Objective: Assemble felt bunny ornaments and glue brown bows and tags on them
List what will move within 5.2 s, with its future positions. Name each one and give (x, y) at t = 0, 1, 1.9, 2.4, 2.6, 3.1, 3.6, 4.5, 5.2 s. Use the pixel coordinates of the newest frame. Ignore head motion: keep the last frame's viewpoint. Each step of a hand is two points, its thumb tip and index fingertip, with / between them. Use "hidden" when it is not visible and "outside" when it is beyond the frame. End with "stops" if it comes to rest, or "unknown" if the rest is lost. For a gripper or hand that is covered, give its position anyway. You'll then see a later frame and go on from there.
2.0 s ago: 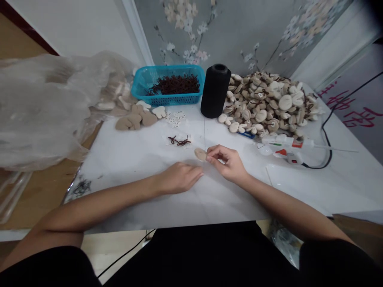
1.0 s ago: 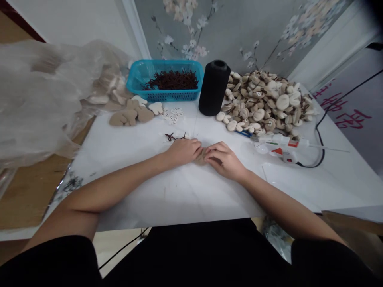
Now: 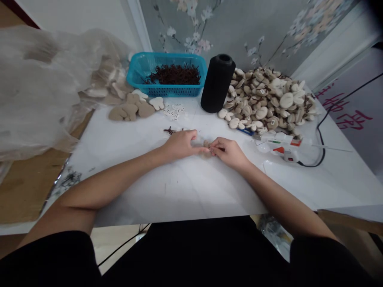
tan and cream felt bunny: (207, 148) (211, 131) (212, 156) (210, 155) (206, 154) (203, 144) (206, 140) (205, 146) (214, 149)
black thread spool: (218, 84) (218, 84) (218, 84) (215, 89) (212, 90) stops
left hand: (204, 147)/(191, 143) (206, 153)/(207, 141) (209, 157)/(202, 154) (211, 154)/(199, 151) (215, 145)/(201, 148) (206, 123)/(194, 139) (205, 140)/(198, 146) (206, 148)/(199, 153) (211, 153)/(210, 149)
right hand: (212, 149)/(210, 148) (214, 134)/(215, 138) (218, 155)/(218, 158) (210, 153)/(212, 158) (211, 152)/(211, 158) (208, 146)/(211, 153) (207, 147)/(206, 143) (214, 144)/(210, 144) (219, 146)/(218, 147)

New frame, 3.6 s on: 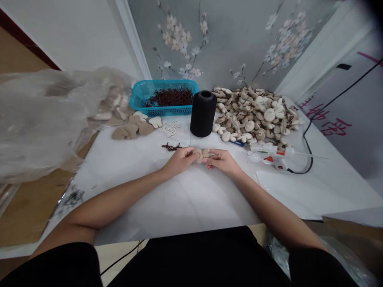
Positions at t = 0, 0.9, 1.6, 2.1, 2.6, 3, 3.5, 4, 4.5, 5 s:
tan and cream felt bunny: (201, 155) (201, 160) (209, 163) (209, 167) (209, 172) (208, 169) (209, 170) (213, 185) (121, 164) (127, 162)
tan and cream felt bunny: (120, 133) (120, 133) (120, 133) (120, 133) (120, 133) (120, 133) (120, 133) (120, 133) (120, 133) (157, 157)
left hand: (201, 155)/(195, 160) (202, 161)/(196, 166) (207, 167)/(206, 163) (204, 169)/(207, 169) (201, 177)/(198, 180) (200, 173)/(196, 177) (204, 177)/(199, 179) (205, 198)/(204, 205) (124, 169)/(127, 159) (142, 142)/(145, 137)
right hand: (203, 161)/(202, 157) (209, 157)/(206, 158) (214, 160)/(213, 161) (214, 163)/(212, 164) (211, 163)/(210, 165) (213, 170)/(207, 161) (207, 164)/(204, 160) (208, 164)/(202, 160) (204, 166)/(200, 165) (203, 167)/(201, 161)

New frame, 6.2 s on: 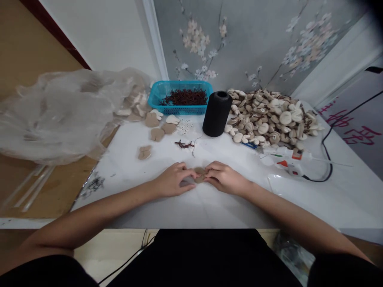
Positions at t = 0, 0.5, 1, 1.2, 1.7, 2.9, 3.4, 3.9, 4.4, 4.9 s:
tan and cream felt bunny: (200, 175) (197, 173) (197, 173) (197, 172) (196, 171) (200, 168) (202, 168) (204, 169) (202, 167) (199, 178)
black thread spool: (217, 114) (217, 114) (217, 112) (219, 111) (219, 111) (228, 99) stops
left hand: (194, 186)/(196, 178) (200, 137)/(199, 129) (203, 36)/(199, 48) (219, 79)/(212, 73) (205, 72)/(204, 82) (212, 148)/(207, 156) (198, 173)/(202, 173) (188, 180)/(190, 165) (184, 206)/(191, 206) (198, 167)/(199, 170)
right hand: (205, 180)/(204, 181) (210, 178)/(203, 177) (208, 175)/(202, 176) (209, 175)/(203, 175) (206, 174)/(201, 174) (209, 171)/(205, 173) (207, 175)/(204, 175) (212, 172)/(210, 175) (213, 172)/(210, 174) (209, 181)/(207, 185)

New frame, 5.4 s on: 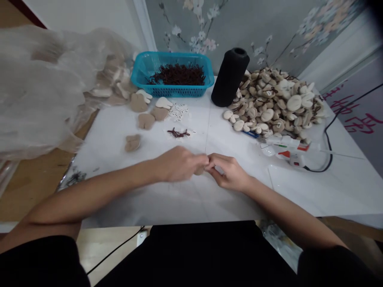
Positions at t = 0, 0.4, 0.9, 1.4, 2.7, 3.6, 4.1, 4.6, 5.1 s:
tan and cream felt bunny: (200, 169) (201, 159) (205, 156) (208, 167) (215, 155) (213, 147) (214, 138) stops
left hand: (198, 163)/(199, 169) (199, 172)/(201, 175) (204, 172)/(201, 178) (216, 151)/(218, 152) (207, 146)/(201, 152) (207, 151)/(202, 153) (212, 153)/(211, 151) (209, 139)/(208, 146) (213, 148)/(213, 151)
right hand: (211, 169)/(209, 173) (213, 163)/(211, 166) (213, 159)/(209, 158) (213, 170)/(209, 172) (228, 151)/(231, 156) (216, 153)/(221, 158) (218, 143)/(220, 150) (217, 143)/(220, 149) (221, 141)/(225, 146)

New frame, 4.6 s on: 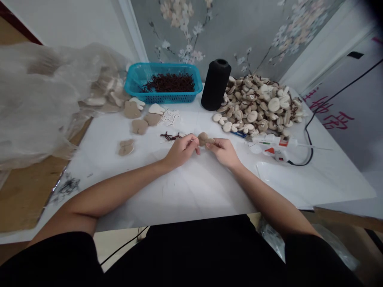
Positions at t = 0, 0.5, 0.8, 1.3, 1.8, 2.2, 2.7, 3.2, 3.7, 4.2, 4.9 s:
tan and cream felt bunny: (204, 140) (205, 138) (203, 158) (206, 156) (203, 156) (200, 155) (199, 149) (201, 137) (198, 138) (206, 151) (206, 158)
left hand: (199, 141)/(198, 148) (203, 149)/(204, 152) (201, 156)/(206, 157) (205, 162)/(200, 155) (205, 147)/(193, 149) (210, 144)/(187, 144) (200, 131)/(178, 134) (199, 141)/(196, 140) (196, 137)/(188, 139) (202, 155)/(202, 155) (195, 164)/(203, 162)
right hand: (207, 145)/(210, 150) (210, 142)/(214, 147) (211, 161)/(213, 163) (207, 160)/(213, 164) (203, 154)/(209, 161) (203, 154)/(205, 159) (202, 148)/(208, 154) (206, 143)/(208, 148) (208, 145)/(203, 146) (213, 143)/(208, 145) (210, 149)/(209, 152)

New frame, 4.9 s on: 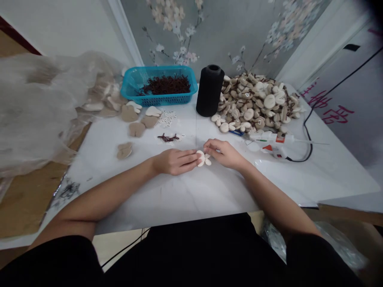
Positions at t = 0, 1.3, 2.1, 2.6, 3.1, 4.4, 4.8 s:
left hand: (192, 165)/(200, 162) (199, 159)/(202, 145) (201, 162)/(203, 147) (203, 157)/(202, 148) (196, 163)/(201, 166) (197, 158)/(200, 163) (203, 159)/(203, 145)

